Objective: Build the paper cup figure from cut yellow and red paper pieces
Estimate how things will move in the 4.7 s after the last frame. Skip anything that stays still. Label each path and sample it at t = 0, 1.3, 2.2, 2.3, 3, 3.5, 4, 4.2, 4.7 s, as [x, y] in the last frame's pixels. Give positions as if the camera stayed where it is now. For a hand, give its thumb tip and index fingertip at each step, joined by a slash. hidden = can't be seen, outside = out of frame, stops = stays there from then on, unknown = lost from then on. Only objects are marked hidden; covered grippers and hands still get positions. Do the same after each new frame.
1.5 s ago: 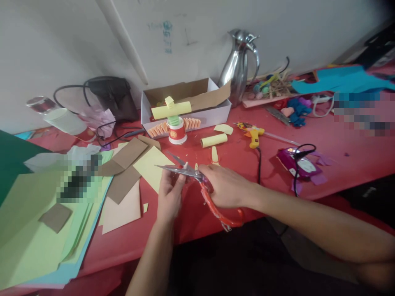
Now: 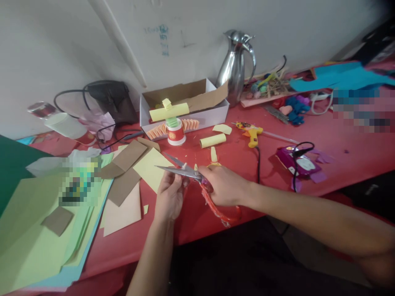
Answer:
scissors with red and yellow handles: [201, 178] [197, 183] [213, 166] [213, 167] [217, 167] stops
small red cap: [181, 176] [172, 174] [167, 168] [169, 169] [183, 173] [182, 173] [181, 173] [180, 171] [178, 175]
left hand: [180, 172]/[180, 172] [173, 173]/[172, 173] [170, 173]/[163, 161] [172, 174]/[168, 163] [182, 173]/[188, 173] [178, 173]/[186, 171] [177, 175]/[185, 169] [180, 174]/[184, 169] [184, 176]/[178, 173]
right hand: [206, 188]/[201, 181] [196, 191]/[196, 187] [218, 174]/[211, 158] [220, 175]/[212, 160] [188, 171]/[190, 179] [184, 169]/[190, 178] [182, 168]/[188, 179] [184, 165]/[190, 176] [188, 171]/[187, 180]

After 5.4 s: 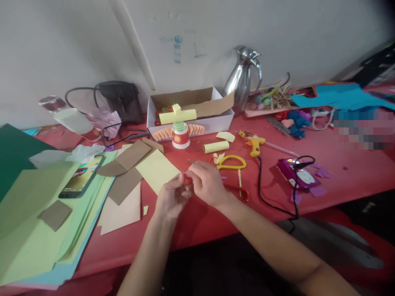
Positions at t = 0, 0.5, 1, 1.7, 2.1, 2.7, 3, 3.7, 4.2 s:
small red cap: [187, 180] [188, 187] [181, 180] [178, 179] [177, 195] [182, 176] [189, 173] [194, 177] [199, 173]
left hand: [185, 172]/[185, 177] [189, 179]/[191, 189] [183, 179]/[181, 177] [182, 179]/[174, 176] [184, 193]/[173, 186] [185, 182]/[182, 171] [185, 175]/[185, 174] [191, 175]/[189, 177] [200, 181]/[194, 168]
right hand: [192, 171]/[192, 181] [196, 181]/[193, 192] [189, 170]/[190, 179] [189, 168]/[189, 178] [204, 161]/[202, 170] unknown

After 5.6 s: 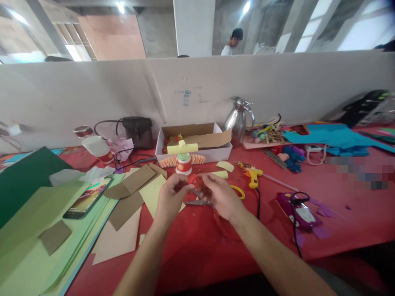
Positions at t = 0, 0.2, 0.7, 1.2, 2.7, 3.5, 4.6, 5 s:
small red cap: [195, 181] [194, 187] [197, 192] [183, 189] [192, 202] [192, 200] [180, 139] [179, 141]
left hand: [192, 186]/[190, 184] [189, 191]/[191, 189] [196, 196]/[195, 195] [182, 192]/[178, 193] [193, 209]/[188, 195] [195, 205]/[195, 196] [184, 147]/[182, 143] [184, 149]/[180, 145]
right hand: [200, 175]/[197, 179] [191, 189]/[193, 177] [202, 181]/[202, 186] [231, 216]/[220, 200] [197, 194]/[197, 197] [197, 197]/[195, 195] [182, 138]/[181, 137] [182, 141]/[179, 139]

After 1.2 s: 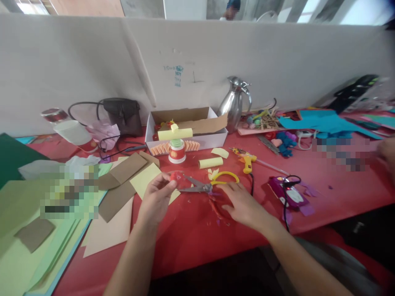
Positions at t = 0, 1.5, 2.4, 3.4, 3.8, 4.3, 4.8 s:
small red cap: [177, 178] [186, 190] [186, 188] [171, 123] [169, 125] [170, 121] [171, 117]
left hand: [175, 181]/[171, 182] [188, 197]/[182, 183] [189, 193]/[190, 184] [176, 133]/[173, 128] [175, 135]/[172, 130] [173, 136]/[168, 123] [172, 138]/[166, 123]
right hand: [225, 201]/[215, 186] [191, 182]/[191, 184] [191, 184]/[190, 183] [174, 121]/[172, 120] [174, 125]/[170, 123] [176, 122]/[171, 118] [177, 118]/[173, 114]

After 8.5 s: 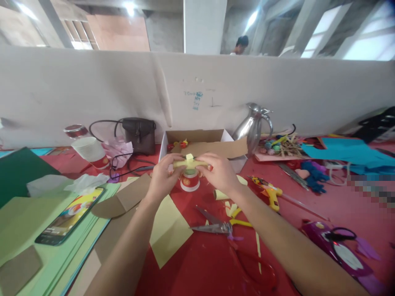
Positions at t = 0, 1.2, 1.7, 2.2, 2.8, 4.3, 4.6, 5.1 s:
small red cap: [209, 168] hidden hidden [228, 160] [191, 150] [189, 155] stops
left hand: [183, 166]/[184, 161] [183, 165]/[181, 153] [188, 165]/[188, 146] [187, 165]/[186, 159] [185, 166]/[186, 161] [187, 162]/[187, 153] [186, 159]/[187, 155] [185, 157]/[186, 157]
right hand: [197, 166]/[193, 160] [205, 163]/[208, 144] [207, 165]/[205, 158] [221, 152]/[217, 150] [194, 150]/[189, 146] [194, 156]/[184, 154] stops

